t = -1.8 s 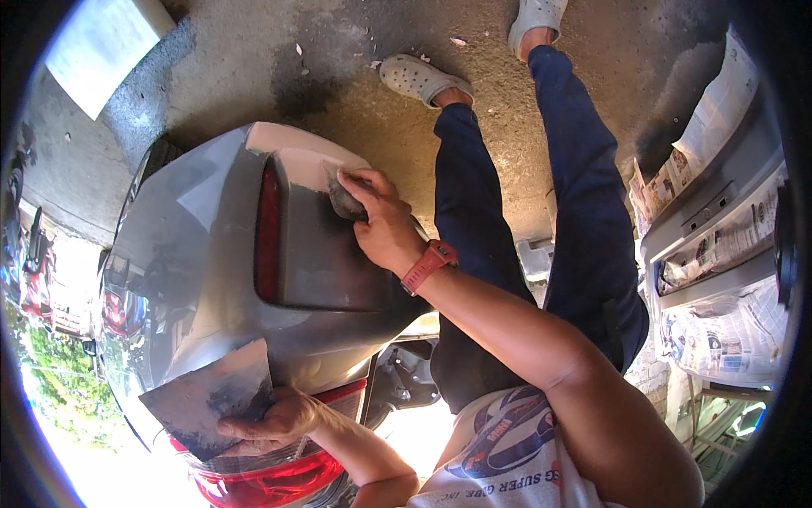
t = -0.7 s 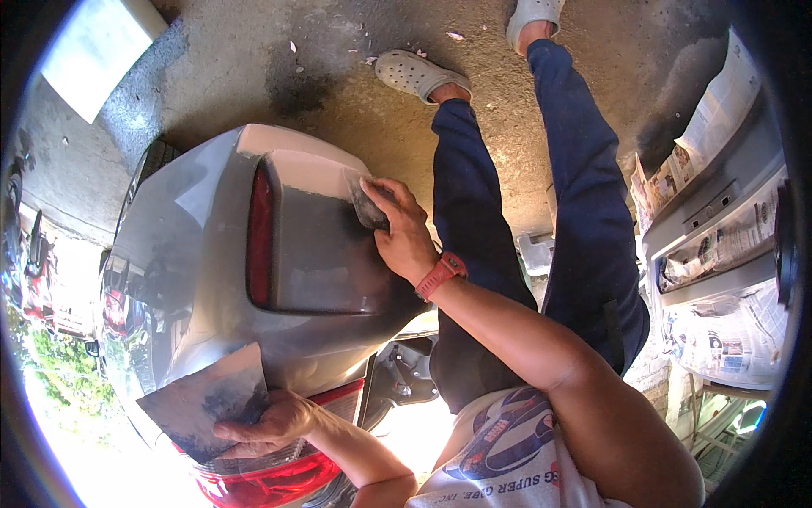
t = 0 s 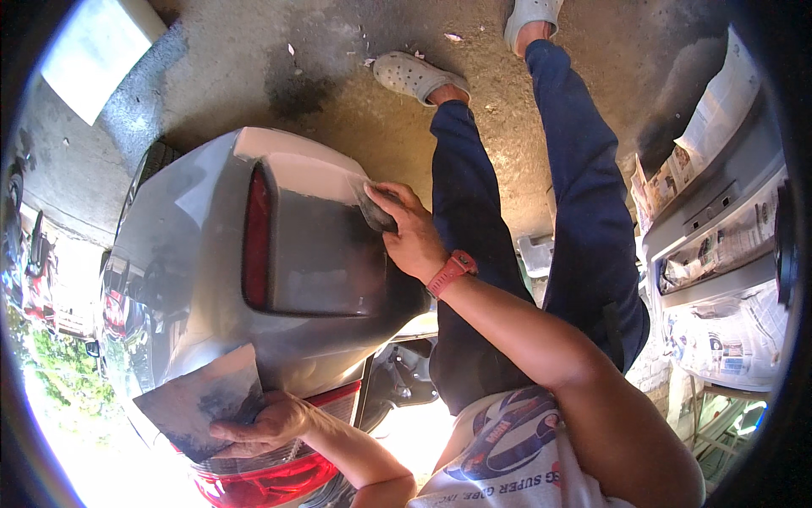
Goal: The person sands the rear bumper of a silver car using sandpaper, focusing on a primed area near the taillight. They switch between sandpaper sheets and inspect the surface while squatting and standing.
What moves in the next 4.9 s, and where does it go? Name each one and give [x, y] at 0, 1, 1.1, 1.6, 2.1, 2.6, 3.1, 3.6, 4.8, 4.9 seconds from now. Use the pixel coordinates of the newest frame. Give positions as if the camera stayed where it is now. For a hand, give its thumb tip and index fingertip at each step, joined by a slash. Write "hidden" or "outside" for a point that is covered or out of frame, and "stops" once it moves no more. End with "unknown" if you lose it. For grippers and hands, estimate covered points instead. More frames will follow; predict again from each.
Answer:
larger metal putty spreader: [203, 401] [203, 403] [203, 403] [203, 402] [202, 399] [408, 273] [546, 249] [532, 264] [474, 265] [480, 260]
smaller metal putty spreader: [374, 207] [389, 207] [382, 209] [396, 220] [356, 218] [507, 277] [639, 211] [623, 232] [533, 306] [529, 306]
left hand: [225, 381]/[201, 423] [225, 395]/[203, 426] [222, 414]/[197, 432] [231, 381]/[201, 423] [223, 380]/[196, 416] [382, 304]/[362, 282] [515, 259]/[501, 224] [509, 272]/[490, 240] [460, 275]/[454, 255] [468, 272]/[462, 249]
right hand: [397, 228]/[369, 185] [406, 232]/[382, 190] [399, 231]/[375, 189] [413, 235]/[381, 200] [384, 237]/[351, 201] [530, 298]/[495, 272] [645, 253]/[629, 203] [643, 260]/[599, 239] [560, 314]/[515, 331] [555, 308]/[513, 317]

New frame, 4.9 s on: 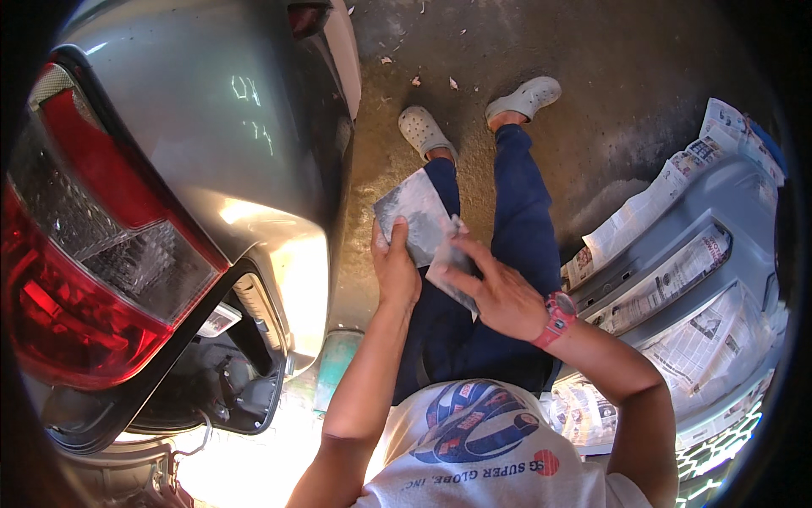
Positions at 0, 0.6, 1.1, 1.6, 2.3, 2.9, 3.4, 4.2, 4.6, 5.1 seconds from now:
larger metal putty spreader: [412, 216] [423, 261] [461, 262] [495, 250] [500, 249] [499, 235] [490, 255] [436, 440] [400, 446] [588, 436]
smaller metal putty spreader: [455, 267] [527, 187] [564, 176] [617, 144] [609, 137] [625, 138] [610, 182] [481, 484] [471, 505] [702, 423]
left hand: [399, 219]/[397, 203] [415, 257]/[421, 246] [452, 254]/[452, 248] [487, 244]/[482, 236] [491, 244]/[487, 236] [491, 233]/[483, 221] [477, 256]/[473, 238] [417, 459]/[391, 423] [398, 457]/[377, 439] [566, 461]/[569, 431]
right hand: [478, 284]/[440, 267] [529, 197]/[536, 172] [574, 180]/[567, 161] [627, 148]/[619, 132] [619, 141]/[610, 125] [634, 144]/[626, 126] [620, 178]/[618, 151] [510, 465]/[457, 483] [511, 493]/outside [715, 427]/[712, 409]

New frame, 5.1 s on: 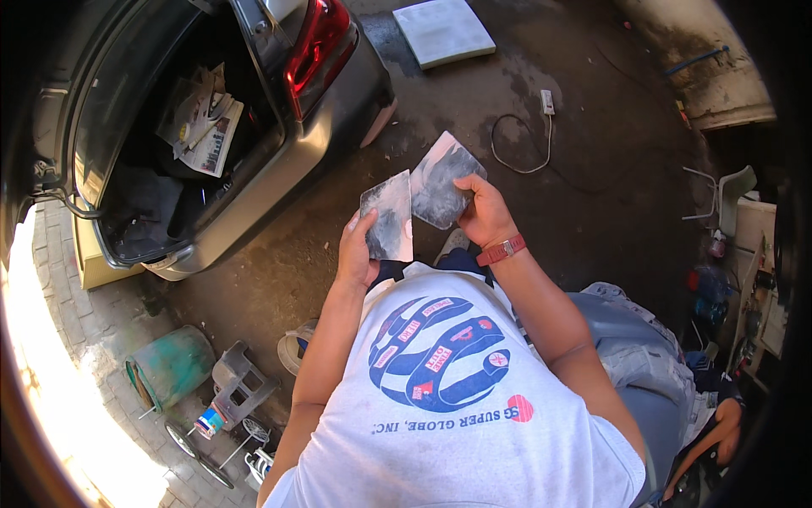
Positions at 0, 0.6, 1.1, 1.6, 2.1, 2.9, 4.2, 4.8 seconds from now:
larger metal putty spreader: [387, 217] [376, 208] [291, 247] [281, 290] [250, 333] [201, 359] [198, 399] [179, 402]
smaller metal putty spreader: [444, 179] [440, 196] [393, 247] [412, 223] [299, 287] [203, 319] [176, 397] [153, 389]
left hand: [373, 211]/[380, 198] [361, 203]/[358, 189] [282, 255]/[276, 242] [269, 294]/[269, 276] [240, 343]/[240, 331] [201, 361]/[205, 355] [196, 399]/[199, 395] [178, 405]/[180, 404]
right hand: [455, 183]/[444, 167] [460, 212]/[430, 186] [397, 243]/[378, 224] [413, 219]/[412, 203] [293, 277]/[295, 265] [195, 315]/[199, 309] [174, 395]/[173, 391] [151, 390]/[153, 388]

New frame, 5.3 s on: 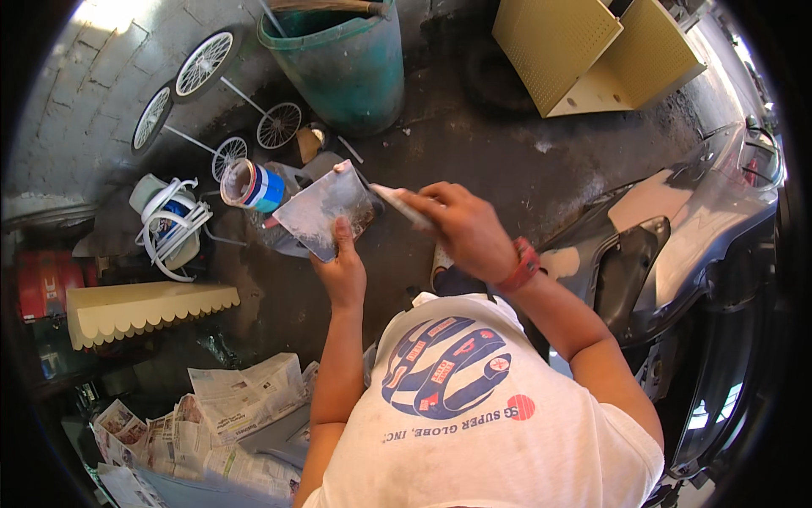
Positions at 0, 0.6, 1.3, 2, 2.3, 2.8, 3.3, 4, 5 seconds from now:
larger metal putty spreader: [326, 210] [370, 164] [381, 164] [399, 163] [394, 172] [375, 154] [371, 149] [399, 149] [376, 141]
smaller metal putty spreader: [401, 206] [456, 112] [414, 137] [423, 151] [410, 149] [432, 152] [432, 134] [385, 110] [443, 121]
left hand: [351, 226]/[334, 212] [384, 179]/[374, 167] [383, 160]/[381, 158] [418, 167]/[417, 159] [403, 167]/[409, 164] [377, 169]/[369, 157] [373, 160]/[376, 156] [366, 152]/[379, 139] [386, 164]/[360, 139]
right hand: [428, 237]/[405, 211] [460, 107]/[465, 92] [428, 128]/[427, 119] [440, 134]/[443, 130] [427, 134]/[426, 128] [441, 142]/[427, 149] [437, 125]/[433, 120] [428, 123]/[414, 121] [452, 99]/[458, 93]

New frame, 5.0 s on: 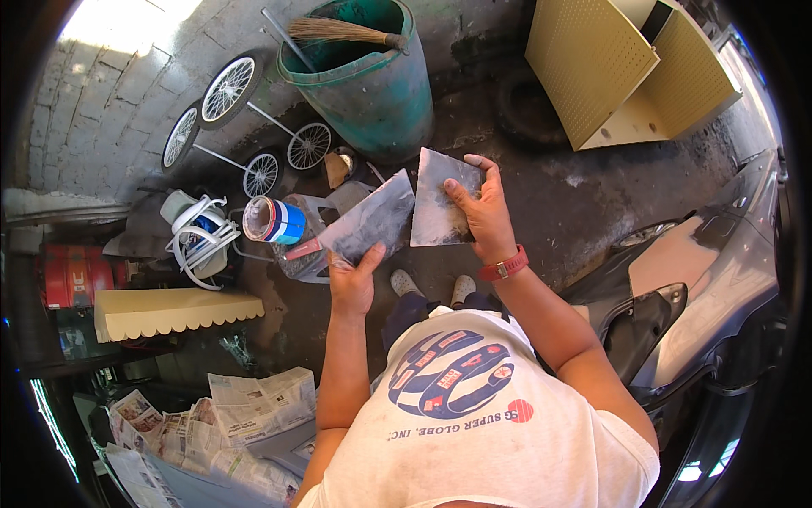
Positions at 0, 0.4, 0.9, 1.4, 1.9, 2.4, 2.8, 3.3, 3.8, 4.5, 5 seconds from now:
larger metal putty spreader: [372, 221] [374, 229] [374, 235] [369, 227] [410, 269] [386, 254] [377, 271] [374, 215] [372, 223] [411, 259] [395, 262]
smaller metal putty spreader: [444, 198] [427, 202] [430, 171] [419, 186] [392, 236] [391, 217] [393, 231] [462, 175] [414, 211] [399, 217] [398, 232]
left hand: [380, 247]/[357, 218] [402, 249]/[380, 206] [400, 261]/[384, 220] [395, 243]/[378, 207] [410, 267]/[404, 230] [387, 247]/[376, 226] [366, 235]/[371, 199] [379, 235]/[375, 212] [399, 235]/[394, 211] [412, 257]/[411, 228] [356, 239]/[382, 202]
right hand: [453, 175]/[464, 162] [427, 183]/[439, 172] [418, 168]/[432, 144] [415, 179]/[430, 157] [402, 244]/[403, 209] [397, 232]/[405, 197] [404, 245]/[405, 222] [467, 164]/[467, 159] [424, 195]/[435, 175] [410, 208]/[421, 181] [403, 240]/[397, 208]

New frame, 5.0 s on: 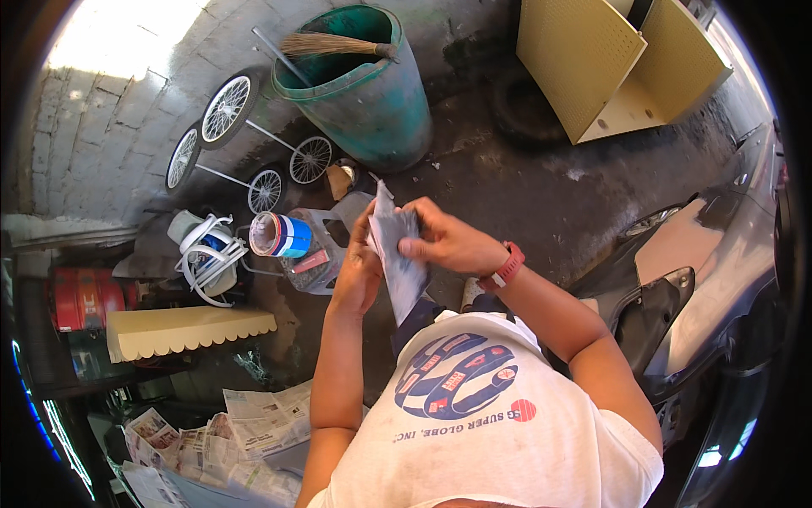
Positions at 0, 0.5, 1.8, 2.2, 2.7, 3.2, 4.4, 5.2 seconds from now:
larger metal putty spreader: [397, 267] [371, 217] [353, 231] [380, 241] [337, 242] [372, 222] [370, 240] [369, 257]
smaller metal putty spreader: [398, 237] [444, 179] [403, 233] [447, 206] [418, 240] [401, 209] [436, 187] [380, 211]
left hand: [357, 246]/[381, 210] [374, 238]/[375, 221] [358, 243]/[352, 234] [383, 259]/[362, 232] [318, 251]/[315, 238] [366, 245]/[365, 224] [387, 263]/[377, 241] [384, 273]/[377, 250]
right hand: [403, 245]/[396, 214] [447, 160]/[446, 159] [419, 259]/[392, 238] [454, 188]/[449, 177] [416, 231]/[422, 237] [419, 208]/[409, 203] [432, 182]/[446, 163] [396, 222]/[401, 193]

